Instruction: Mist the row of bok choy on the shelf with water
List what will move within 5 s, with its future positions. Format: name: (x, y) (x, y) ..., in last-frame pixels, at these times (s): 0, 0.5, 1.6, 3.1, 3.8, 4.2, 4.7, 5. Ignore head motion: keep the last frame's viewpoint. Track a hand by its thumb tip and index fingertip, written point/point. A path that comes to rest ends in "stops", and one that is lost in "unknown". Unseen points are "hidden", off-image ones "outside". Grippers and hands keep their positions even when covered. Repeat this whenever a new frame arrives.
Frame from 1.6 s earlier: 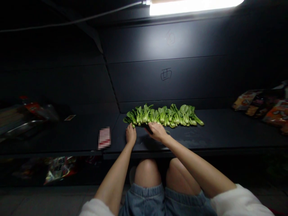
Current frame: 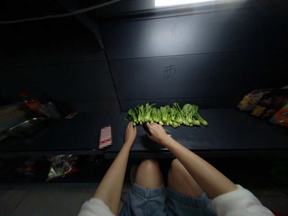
clear spray bottle with black nozzle: (153, 133) (155, 130) (169, 130) (173, 130) (168, 128) (169, 129) (174, 130) (174, 129)
left hand: (134, 127)/(133, 122) (134, 127)/(133, 121) (134, 126)/(133, 120) (168, 127)/(164, 118) (172, 125)/(172, 118) (172, 126)/(172, 123) (179, 130)/(183, 124) (179, 129)/(182, 125)
right hand: (145, 130)/(148, 128) (149, 125)/(152, 125) (164, 122)/(167, 123) (182, 126)/(177, 117) (186, 123)/(185, 121) (188, 124)/(191, 118) (187, 125)/(190, 119) (188, 123)/(191, 117)

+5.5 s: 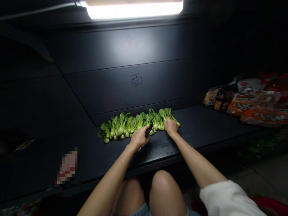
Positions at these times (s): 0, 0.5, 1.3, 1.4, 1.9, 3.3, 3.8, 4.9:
clear spray bottle with black nozzle: (143, 139) (143, 139) (148, 139) (149, 138) (150, 138) (153, 134) (152, 134) (149, 133)
left hand: (148, 136)/(150, 130) (148, 136)/(149, 129) (153, 136)/(153, 132) (153, 135)/(154, 132) (154, 135)/(155, 132) (159, 128)/(158, 125) (158, 126)/(158, 124) (154, 126)/(153, 123)
right hand: (167, 122)/(166, 119) (161, 122)/(160, 121) (169, 126)/(171, 122) stops

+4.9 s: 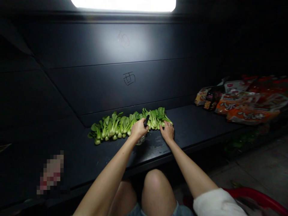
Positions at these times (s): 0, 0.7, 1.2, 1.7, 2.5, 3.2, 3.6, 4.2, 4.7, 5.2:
clear spray bottle with black nozzle: (142, 133) (130, 138) (132, 138) (133, 137) (138, 137) (143, 132) (143, 132) (144, 130) (144, 130) (143, 133)
left hand: (147, 126)/(147, 123) (135, 130)/(135, 129) (137, 130)/(137, 128) (139, 130)/(139, 128) (143, 130)/(143, 126) (148, 125)/(148, 123) (148, 124)/(148, 122) (150, 121)/(150, 122) (151, 120)/(150, 119) (152, 120)/(151, 122)

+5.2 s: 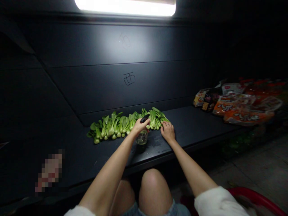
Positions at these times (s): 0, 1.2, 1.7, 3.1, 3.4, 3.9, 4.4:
clear spray bottle with black nozzle: (142, 133) (139, 134) (139, 135) (124, 141) (123, 141) stops
left hand: (152, 120)/(150, 122) (146, 120)/(144, 124) (147, 121)/(145, 125) (133, 125)/(131, 129) (130, 125)/(129, 129) (127, 126)/(126, 130) (130, 127)/(129, 130)
right hand: (162, 126)/(161, 123) (162, 128)/(161, 124) (162, 127)/(160, 124) (152, 129)/(152, 124) stops

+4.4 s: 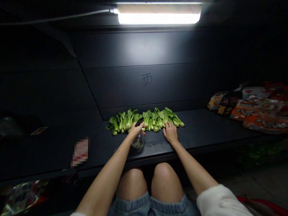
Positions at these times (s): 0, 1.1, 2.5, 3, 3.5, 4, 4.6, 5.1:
clear spray bottle with black nozzle: (138, 136) (132, 138) (128, 141) (122, 141) (119, 141) (117, 142) (114, 144) (111, 144)
left hand: (146, 122)/(144, 125) (137, 123)/(137, 126) (134, 126)/(133, 129) (129, 125)/(128, 128) (123, 124)/(124, 128) (121, 125)/(121, 130) (116, 127)/(118, 131) (114, 127)/(115, 132)
right hand: (164, 128)/(165, 123) (164, 128)/(164, 123) (152, 129)/(152, 123) (152, 129)/(152, 123) unknown

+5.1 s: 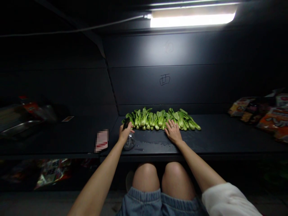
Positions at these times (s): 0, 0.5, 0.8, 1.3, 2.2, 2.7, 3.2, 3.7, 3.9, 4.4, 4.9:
clear spray bottle with black nozzle: (129, 137) (128, 138) (128, 138) (128, 138) (127, 137) (127, 136) (126, 137) (129, 137) (131, 137) (132, 135) (136, 135)
left hand: (132, 122)/(132, 126) (131, 122)/(132, 127) (131, 122)/(131, 126) (130, 122)/(131, 126) (128, 122)/(129, 125) (128, 123)/(129, 126) (128, 123)/(129, 126) (133, 123)/(133, 126) (135, 123)/(135, 124) (136, 122)/(136, 123) (141, 121)/(141, 122)
right hand: (166, 129)/(165, 123) (154, 128)/(154, 122) stops

